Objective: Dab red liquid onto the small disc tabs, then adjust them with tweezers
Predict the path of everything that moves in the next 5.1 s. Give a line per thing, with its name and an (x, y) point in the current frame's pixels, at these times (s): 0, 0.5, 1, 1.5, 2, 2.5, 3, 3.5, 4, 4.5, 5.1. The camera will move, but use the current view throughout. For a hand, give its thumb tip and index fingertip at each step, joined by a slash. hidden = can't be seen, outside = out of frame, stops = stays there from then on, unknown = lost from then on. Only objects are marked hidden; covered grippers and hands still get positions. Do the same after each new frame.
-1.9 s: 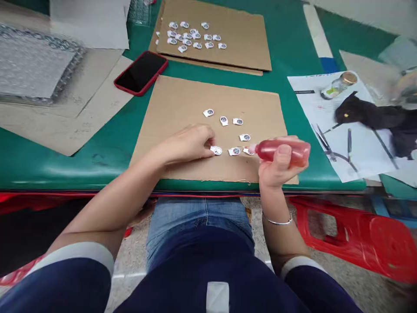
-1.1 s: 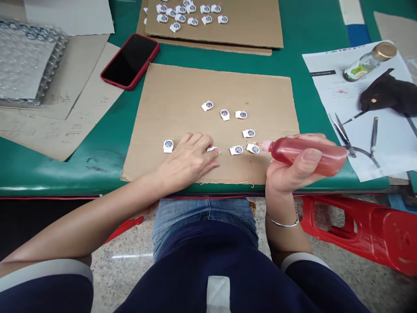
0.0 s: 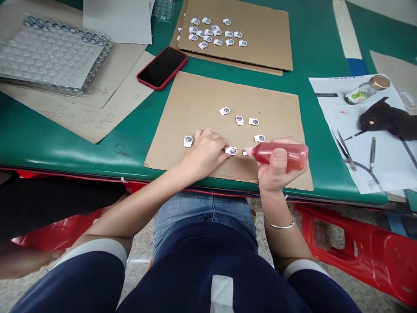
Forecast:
squeeze bottle of red liquid: (278, 155) (285, 156) (290, 157) (277, 157) (274, 155) (274, 154) (273, 154) (276, 152) (277, 153) (283, 158) (279, 156)
left hand: (231, 153)/(226, 151) (233, 155)/(230, 149) (236, 151)/(238, 147) (234, 149)/(237, 144) (233, 150)/(237, 144) (235, 150)/(238, 146) (235, 151)/(238, 146) (235, 150)/(237, 147) (236, 149)/(237, 146) stops
right hand: (275, 151)/(275, 145) (284, 152)/(282, 145) (291, 152)/(290, 146) (270, 153)/(274, 147) (266, 151)/(272, 145) (265, 150)/(272, 144) (264, 150)/(272, 143) (267, 148)/(274, 143) (267, 148)/(274, 143) (275, 153)/(279, 147) (270, 150)/(278, 145)

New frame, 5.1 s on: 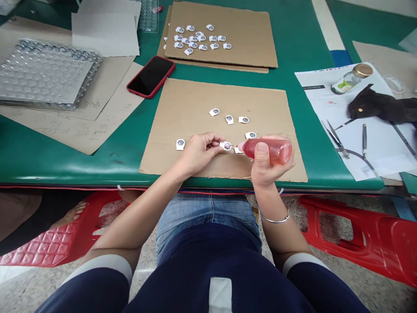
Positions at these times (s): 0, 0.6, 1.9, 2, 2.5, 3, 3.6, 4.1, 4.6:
squeeze bottle of red liquid: (267, 150) (266, 151) (265, 152) (265, 151) (263, 153) (262, 153) (275, 156) (263, 151) (257, 149)
right hand: (256, 146)/(265, 140) (256, 147)/(263, 142) (257, 148)/(262, 143) (257, 147)/(262, 144) (254, 149)/(260, 145) (253, 149)/(258, 144) (273, 154)/(276, 147) (254, 147)/(261, 143) (245, 147)/(253, 141)

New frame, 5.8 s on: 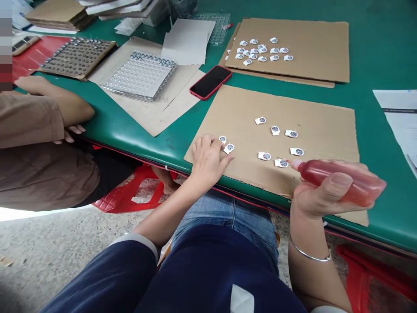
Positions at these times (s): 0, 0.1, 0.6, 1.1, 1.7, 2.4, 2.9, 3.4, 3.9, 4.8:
squeeze bottle of red liquid: (340, 181) (338, 180) (336, 178) (339, 180) (342, 180) (320, 172) (323, 170) (304, 167) (299, 165) (299, 164)
small white disc tab: (229, 149) (229, 149) (232, 147) (230, 148) (234, 152) (248, 159) (258, 154) stops
left hand: (230, 156)/(222, 147) (231, 155)/(224, 146) (236, 160)/(236, 151) (232, 153)/(234, 153) (231, 155)/(232, 149) (246, 162)/(247, 157) (255, 157)/(255, 152) stops
right hand: (336, 177)/(340, 169) (335, 177)/(338, 169) (333, 173)/(333, 170) (337, 173)/(336, 173) (343, 175)/(341, 173) (317, 168)/(317, 161) (326, 167)/(323, 159) (293, 161)/(299, 156) (287, 160)/(294, 154) (285, 160)/(294, 154)

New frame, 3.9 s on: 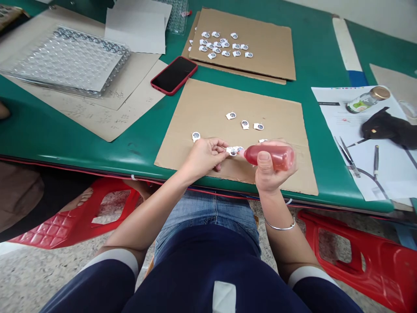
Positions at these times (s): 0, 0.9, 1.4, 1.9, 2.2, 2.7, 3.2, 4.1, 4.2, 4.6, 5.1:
right hand: (258, 154)/(263, 147) (257, 153)/(264, 147) (259, 151)/(266, 145) (259, 151)/(267, 146) (259, 150)/(266, 147) (257, 151)/(266, 146) (258, 151)/(267, 146) (265, 152)/(273, 146) (264, 152)/(273, 146) (263, 153)/(271, 147) (261, 154)/(269, 149)

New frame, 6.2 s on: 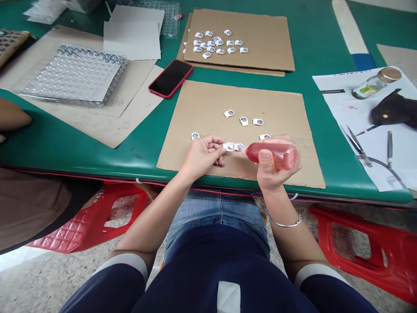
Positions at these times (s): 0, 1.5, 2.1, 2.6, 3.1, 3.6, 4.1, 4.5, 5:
squeeze bottle of red liquid: (271, 155) (268, 157) (286, 156) (298, 160) (299, 160) (300, 157) (273, 156) (269, 155) (268, 156)
small white disc tab: (229, 146) (229, 147) (216, 135) (221, 137) stops
small white disc tab: (195, 136) (195, 136) (195, 136) (195, 136) (194, 139) (221, 143) (229, 149) stops
left hand: (228, 149)/(226, 144) (227, 149)/(226, 145) (217, 139)/(216, 135) (184, 129)/(179, 136) (199, 141)/(193, 137) (224, 147)/(221, 139) (231, 153)/(233, 144) stops
right hand: (259, 152)/(266, 146) (255, 156)/(261, 146) (279, 154)/(281, 145) (298, 157)/(294, 150) (296, 157)/(295, 150) (302, 154)/(295, 147) (264, 154)/(267, 147) (260, 154)/(262, 147) (258, 154)/(262, 146)

